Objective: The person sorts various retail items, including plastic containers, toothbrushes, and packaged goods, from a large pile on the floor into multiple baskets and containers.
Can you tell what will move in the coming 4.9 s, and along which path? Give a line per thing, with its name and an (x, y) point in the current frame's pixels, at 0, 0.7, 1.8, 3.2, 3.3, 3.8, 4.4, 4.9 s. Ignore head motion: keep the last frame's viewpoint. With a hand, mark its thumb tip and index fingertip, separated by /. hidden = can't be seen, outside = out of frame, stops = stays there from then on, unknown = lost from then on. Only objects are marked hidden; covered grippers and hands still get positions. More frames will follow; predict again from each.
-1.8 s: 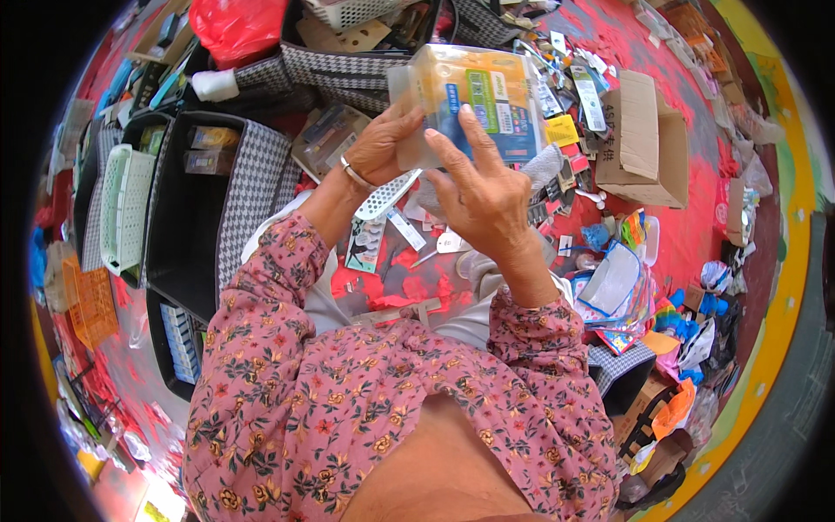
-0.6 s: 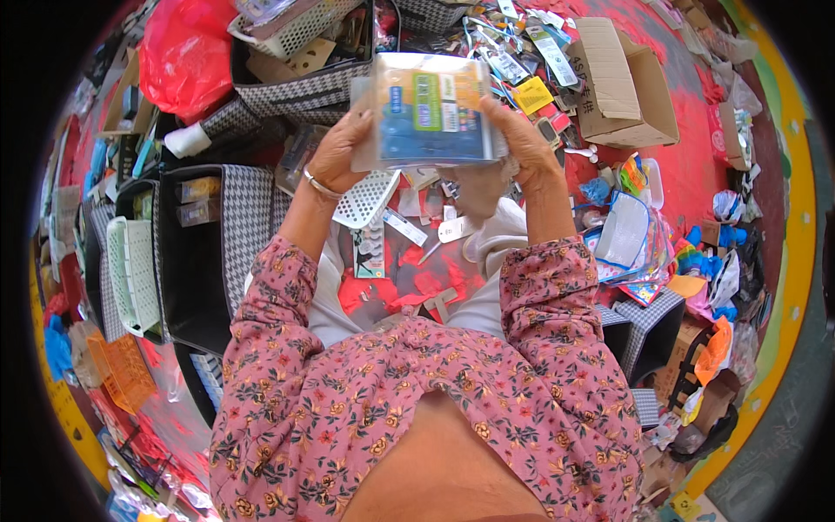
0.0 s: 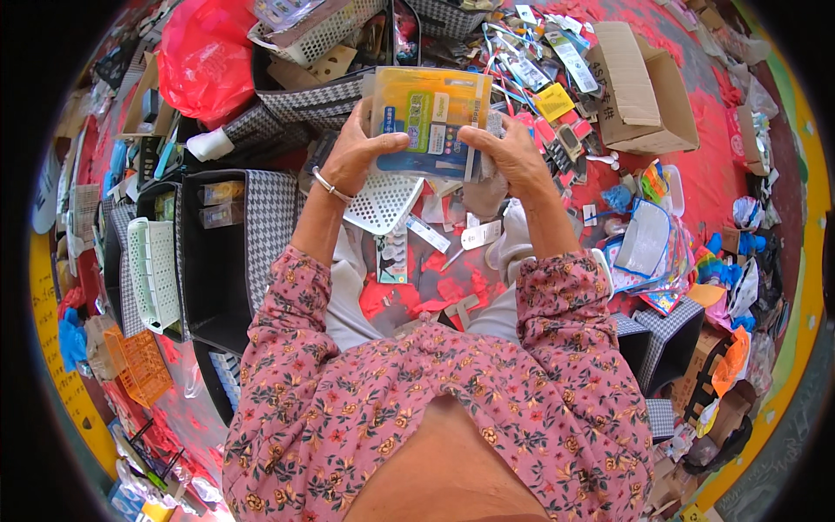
stack of blue and yellow plastic sleeves: (428, 123) (435, 128) (375, 126) (356, 173) stops
stack of pink and orange plastic sleeves: (221, 215) (221, 215) (221, 215) (221, 215) (221, 215) (221, 215) (210, 209) (219, 235)
grey cleaning cloth: (485, 183) (550, 145) (476, 144) (434, 143) (441, 151) (490, 212) (492, 225) (503, 205)
white perforated basket: (376, 193) (376, 193) (376, 193) (374, 183) (369, 177) (360, 183) stops
left hand: (409, 140)/(390, 98) (409, 147)/(396, 105) (386, 123)/(394, 122) (427, 207)/(416, 203) (423, 201)/(409, 192) (204, 204)/(209, 203) (227, 190)/(226, 221) (205, 241)/(208, 235)
right hand: (469, 128)/(471, 123) (540, 94)/(552, 98) (467, 140)/(456, 101) (389, 152)/(372, 144) (409, 129)/(399, 121) (490, 150)/(493, 159) (494, 170)/(498, 174) (501, 153)/(506, 156)

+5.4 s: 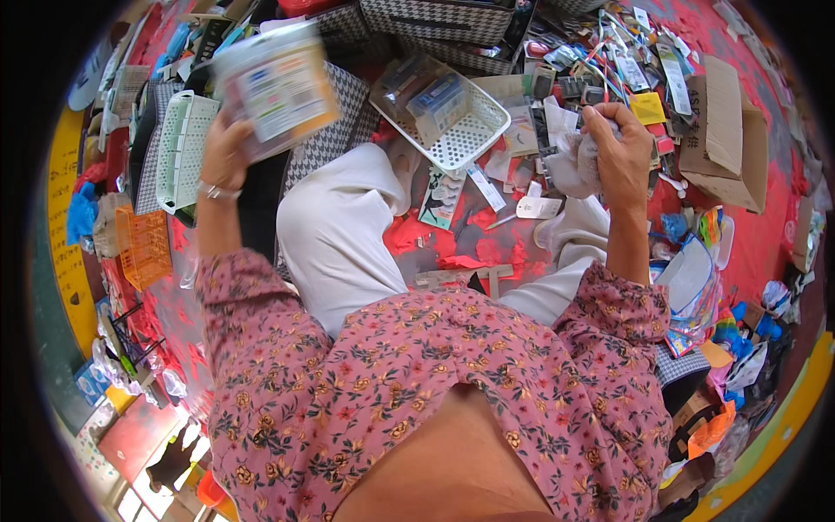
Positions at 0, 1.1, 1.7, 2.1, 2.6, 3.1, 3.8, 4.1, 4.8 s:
stack of pink and orange plastic sleeves: (277, 89) (440, 121) (442, 122) (450, 116) stops
stack of yellow plastic sleeves: (291, 78) (291, 78) (291, 78) (291, 78) (277, 80) (272, 112) (467, 129) (461, 121) (461, 132)
grey cleaning cloth: (577, 163) (573, 168) (561, 166) (572, 170) (589, 183) (586, 172) (567, 152) (573, 158) (470, 217)
left hand: (263, 119)/(268, 91) (443, 135)/(435, 92) (448, 105)/(432, 87) (266, 85)/(263, 93) (273, 59)/(273, 77) (244, 125)/(254, 119) (438, 145)/(434, 115) (435, 140)/(430, 117) (440, 150)/(435, 127)
right hand: (593, 112)/(592, 117) (588, 115)/(588, 122) (579, 112)/(581, 117) (594, 120)/(594, 127) (609, 141)/(609, 147) (599, 127)/(600, 134) (582, 102)/(580, 105) (588, 106)/(586, 109) (464, 177)/(469, 181)

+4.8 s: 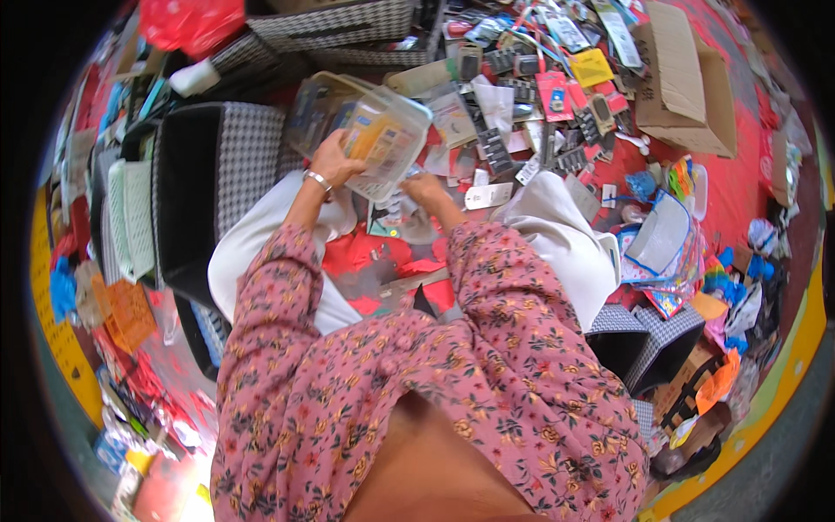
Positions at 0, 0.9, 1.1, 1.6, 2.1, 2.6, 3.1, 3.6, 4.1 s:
stack of yellow plastic sleeves: (378, 141) (380, 139) (383, 134) (394, 121) (378, 127) stops
grey cleaning cloth: (417, 222) hidden hidden hidden (426, 169) (427, 173) (423, 174) (463, 149) (471, 150)
white perforated basket: (357, 130) (352, 120) (352, 122) (358, 118) (359, 107) (368, 102) (369, 101) (376, 102) (384, 105)
left hand: (363, 164)/(353, 137) (366, 170)/(345, 143) (371, 163)/(355, 132) (393, 173)/(379, 135) (322, 153)/(313, 160) (329, 125)/(331, 132) (320, 105)/(336, 126) (349, 137)/(352, 137) (366, 146)/(372, 144)
right hand: (401, 181)/(409, 182) (396, 147)/(398, 149) (396, 143)/(398, 147) (402, 137)/(409, 141) (419, 117)/(429, 124) (418, 125)/(425, 127) (420, 128)/(426, 130) (442, 100)/(454, 94) (451, 117)/(453, 119)

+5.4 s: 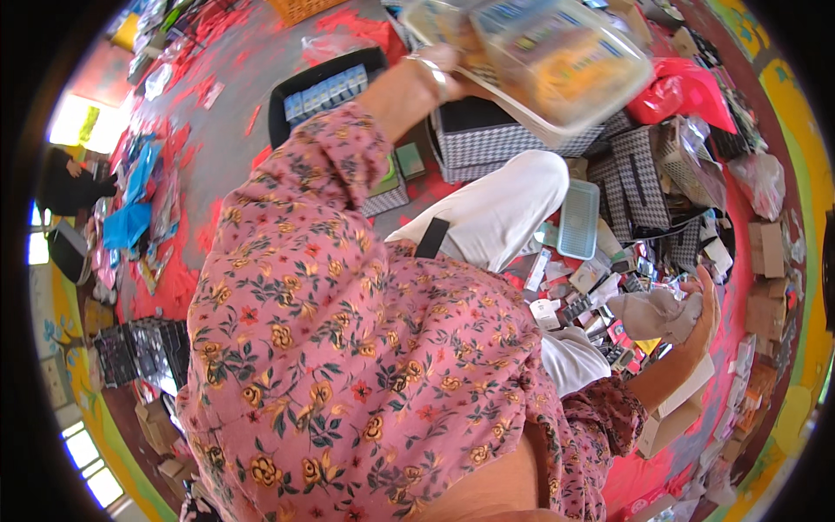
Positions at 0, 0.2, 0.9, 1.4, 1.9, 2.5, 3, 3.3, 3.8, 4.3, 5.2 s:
grey cleaning cloth: (652, 315) (655, 327) (646, 359) (652, 367) (639, 357) (637, 355) (620, 419) (631, 404) (598, 255) (642, 196) (646, 201)
white perforated basket: (535, 55) (394, 59) (337, 151) (345, 157) (336, 161) (341, 145) hidden hidden hidden hidden hidden
left hand: (491, 67)/(497, 53) (362, 81)/(365, 75) (341, 162)/(343, 160) (348, 176)/(353, 174) (349, 182)/(356, 179) (374, 143)/(383, 140) (557, 99)/(570, 104) (624, 197)/(624, 201) (618, 256)/(612, 268) (654, 189)/(657, 165) (662, 188)/(662, 182)
right hand: (715, 290)/(707, 275) (707, 305)/(696, 292) (691, 339)/(683, 331) (683, 355)/(675, 348) (681, 355)/(674, 347) (675, 378)/(674, 370) (627, 458)/(634, 448) (644, 436)/(651, 425) (603, 258)/(610, 257) (531, 302)/(530, 301) (535, 245)/(531, 249)

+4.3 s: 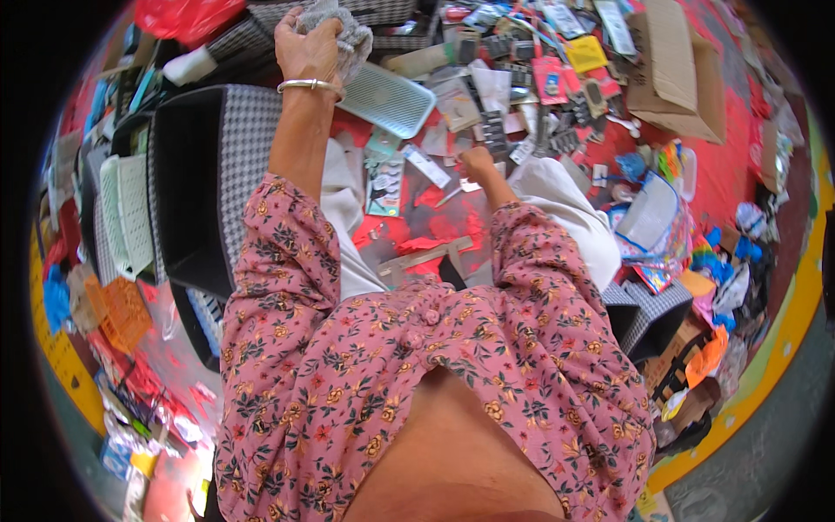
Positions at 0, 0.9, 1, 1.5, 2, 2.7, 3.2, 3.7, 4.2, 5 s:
grey cleaning cloth: (337, 37) (330, 47) (334, 47) (359, 43) (372, 47) (381, 43) (377, 44) (376, 44) (375, 66) (376, 52)
small pale blue perforated tray: (385, 99) (369, 115) (363, 113) (375, 104) stops
clear packet with small yellow item: (457, 104) (457, 104) (457, 104) (457, 104) (454, 107) (468, 96) (474, 83) (476, 82) (465, 134) (461, 109)
left hand: (327, 21)/(302, 9) (311, 26)/(310, 18) (316, 23)/(317, 15) (335, 17)/(337, 13) (354, 18)/(350, 15) (360, 14)/(361, 11) (354, 15)/(357, 11) (349, 14)/(353, 10) outside outside
right hand: (458, 163)/(458, 163) (399, 136)/(405, 138) (393, 133)/(402, 135) (450, 118)/(462, 116) (457, 122)/(468, 126) (471, 125)/(473, 114) (474, 113)/(482, 100) (478, 106)/(485, 101) (479, 148)/(484, 141) (470, 133)/(474, 127)

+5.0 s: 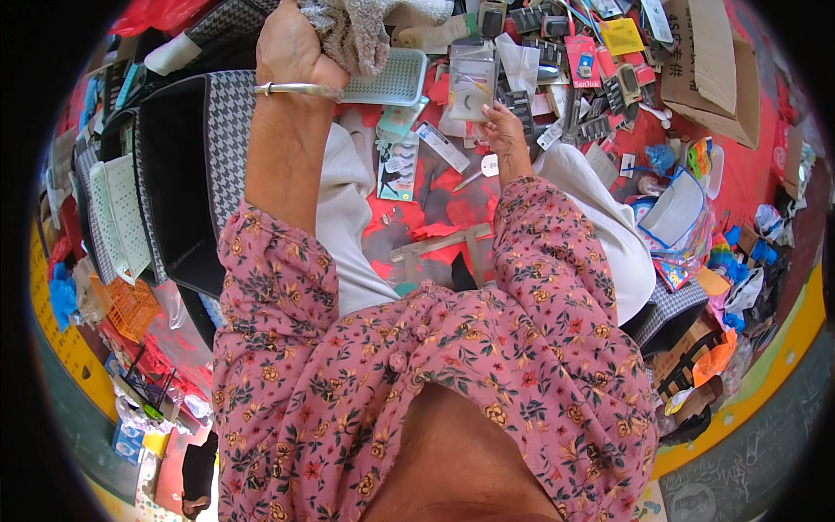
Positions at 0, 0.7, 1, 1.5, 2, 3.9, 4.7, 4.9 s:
grey cleaning cloth: (352, 29) (348, 22) (349, 24) (356, 37) (351, 46) (416, 41) (582, 76) (468, 64)
narrow white retail package: (442, 146) (442, 146) (442, 146) (442, 146) (439, 141) (502, 102) stops
left hand: outside outside outside outside outside (414, 14)/outside (508, 57)/(507, 66) (472, 22)/(520, 47)
right hand: (483, 106)/(487, 100) (475, 99)/(486, 91) (473, 104)/(487, 95) (477, 123)/(487, 118) (445, 154)/(450, 151) (462, 173)/(471, 151) (573, 73)/(591, 55) (463, 82)/(486, 36)

